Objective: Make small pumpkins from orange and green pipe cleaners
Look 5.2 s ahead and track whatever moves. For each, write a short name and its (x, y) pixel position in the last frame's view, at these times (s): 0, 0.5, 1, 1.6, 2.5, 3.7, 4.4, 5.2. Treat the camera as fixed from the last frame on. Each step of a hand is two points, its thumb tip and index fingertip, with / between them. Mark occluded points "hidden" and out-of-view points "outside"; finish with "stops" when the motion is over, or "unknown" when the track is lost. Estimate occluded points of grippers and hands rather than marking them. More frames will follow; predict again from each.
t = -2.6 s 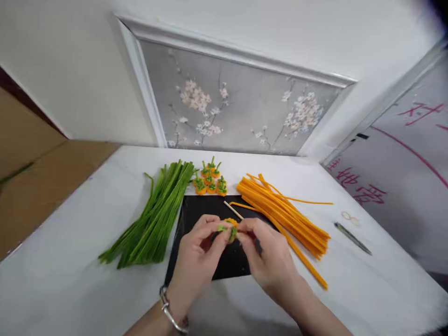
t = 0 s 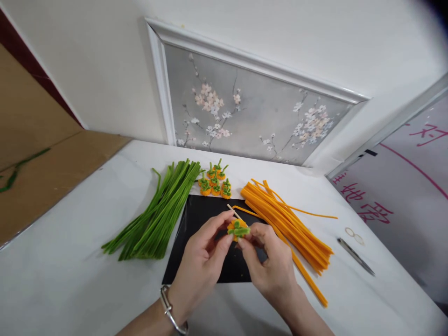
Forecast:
small orange pipe-cleaner pumpkin with green stem: (238, 230) (237, 232) (230, 228) (228, 228) (239, 225) (240, 230) (233, 228) (235, 230)
left hand: (229, 235)/(236, 214) (230, 234)/(237, 213) (233, 238)/(240, 216) (220, 234)/(233, 211) (238, 240)/(240, 257) (229, 230)/(232, 219) (228, 229)/(231, 221) (228, 231)/(237, 223)
right hand: (245, 240)/(243, 239) (249, 237)/(248, 223) (248, 232)/(243, 229) (233, 243)/(228, 253) (233, 236)/(228, 265) (241, 237)/(241, 221) (238, 240)/(245, 221) (239, 233)/(238, 228)

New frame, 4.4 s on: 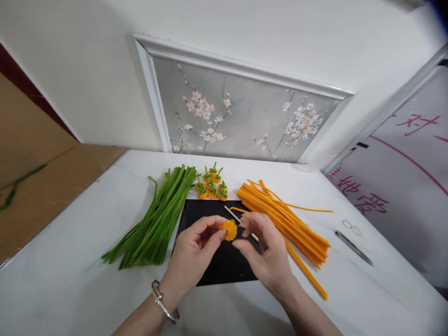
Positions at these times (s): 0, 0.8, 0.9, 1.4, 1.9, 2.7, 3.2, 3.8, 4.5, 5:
small orange pipe-cleaner pumpkin with green stem: (229, 230) (231, 231) (231, 232) (235, 234) (236, 231) (233, 230) (233, 234) (234, 234) (233, 241) (232, 241)
left hand: (224, 231)/(227, 223) (224, 233)/(233, 225) (224, 232)/(235, 226) (226, 237)/(240, 227) (226, 239)/(239, 228) (234, 240)/(236, 222) (229, 237)/(234, 227) (231, 237)/(232, 231) (228, 242)/(240, 237) (228, 241)/(238, 238)
right hand: (234, 241)/(239, 222) (235, 234)/(234, 229) (235, 235)/(233, 231) (239, 237)/(234, 232) (241, 236)/(234, 226) (241, 238)/(234, 225) (240, 238)/(234, 233) (239, 234)/(238, 231) (237, 240)/(234, 239) (237, 242)/(233, 242)

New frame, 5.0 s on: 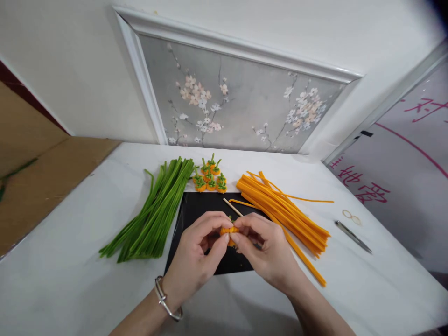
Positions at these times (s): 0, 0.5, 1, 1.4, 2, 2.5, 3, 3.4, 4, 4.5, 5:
small orange pipe-cleaner pumpkin with green stem: (230, 234) (232, 234) (228, 233) (229, 233) (231, 227) (231, 225) (233, 224) (232, 226) (233, 231) (235, 226) (232, 225)
left hand: (226, 234)/(236, 231) (226, 236)/(241, 229) (224, 231)/(234, 232) (225, 229)/(229, 229) (226, 225)/(234, 216) (228, 232)/(236, 225) (229, 234)/(228, 211) (222, 231)/(232, 223) (224, 233)/(238, 228) (230, 227)/(231, 224) (230, 232)/(234, 220)
right hand: (235, 236)/(231, 235) (232, 232)/(232, 228) (232, 235)/(229, 232) (235, 236)/(230, 238) (241, 220)/(237, 219) (233, 227)/(235, 233) (238, 229)/(236, 224) (240, 232)/(231, 225) (236, 230)/(233, 231) (237, 222)/(238, 222) (237, 220)/(236, 225)

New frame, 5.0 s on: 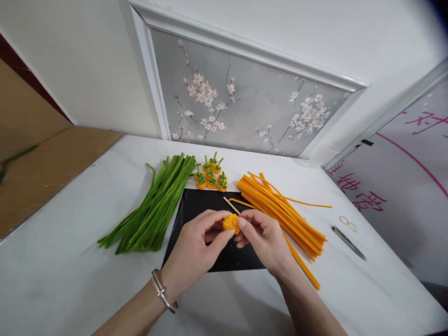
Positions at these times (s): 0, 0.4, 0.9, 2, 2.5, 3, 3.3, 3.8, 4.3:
small orange pipe-cleaner pumpkin with green stem: (232, 223) (232, 220) (221, 214) (217, 215) (223, 218) (227, 221) (225, 220) (228, 225) (229, 225)
left hand: (230, 230)/(234, 219) (232, 232)/(235, 212) (218, 218)/(217, 206) (220, 213)/(222, 205) (226, 220)/(229, 208) (226, 219)/(230, 209) (221, 217)/(230, 209) (230, 225)/(232, 213) (230, 224)/(234, 214)
right hand: (237, 218)/(235, 223) (238, 217)/(236, 220) (235, 221)/(230, 212) (231, 229)/(224, 232) (233, 227)/(225, 228) (250, 213)/(239, 221) (248, 214)/(240, 215) (238, 227)/(227, 230) (239, 223)/(233, 228)

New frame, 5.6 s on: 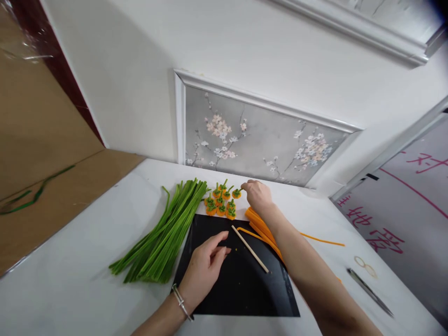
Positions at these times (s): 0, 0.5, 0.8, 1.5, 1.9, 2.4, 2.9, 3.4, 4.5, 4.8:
small orange pipe-cleaner pumpkin with green stem: (237, 193) (234, 197) (236, 196) (236, 196) (236, 196) (238, 198) (227, 241) (227, 242) (227, 238) (241, 202)
left hand: (226, 248)/(230, 234) (229, 247)/(231, 234) (229, 243)/(228, 231) (245, 247)/(242, 242) (241, 250)/(239, 246) (237, 252)/(238, 251) (236, 242)/(232, 228) (234, 242)/(235, 235) (232, 238)/(235, 234) (235, 245)/(230, 235)
right hand: (242, 194)/(243, 189) (239, 195)/(240, 189) (258, 189)/(252, 184) (261, 243)/(253, 238) (237, 194)/(237, 188) (239, 195)/(239, 188) (246, 247)/(245, 260) (240, 249)/(240, 255) (248, 230)/(245, 234) (254, 195)/(250, 197)

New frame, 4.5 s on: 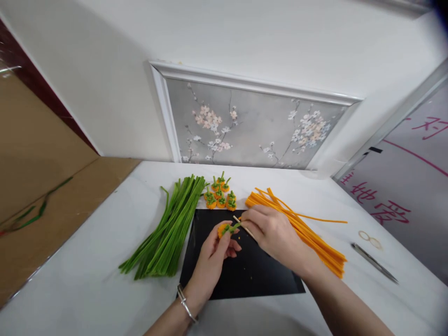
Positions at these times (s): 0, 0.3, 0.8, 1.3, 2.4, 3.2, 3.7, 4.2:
small orange pipe-cleaner pumpkin with green stem: (225, 231) (237, 193) (232, 191) stops
small bunch of orange pipe cleaners: (302, 260) (302, 260) (302, 260) (302, 260) (302, 260) (302, 260) (262, 224) (236, 214)
left hand: (230, 230)/(234, 225) (233, 235)/(230, 226) (232, 237)/(228, 227) (236, 238)/(235, 240) (244, 247)/(244, 239) (248, 253)/(249, 248) (244, 241)/(244, 235) (247, 224)/(245, 220)
right hand: (245, 220)/(242, 224) (249, 185)/(246, 187) (234, 185)/(236, 178) (261, 207)/(256, 208) (276, 232)/(272, 232) (277, 233)/(280, 228) (272, 240)/(267, 241) (248, 224)/(244, 229)

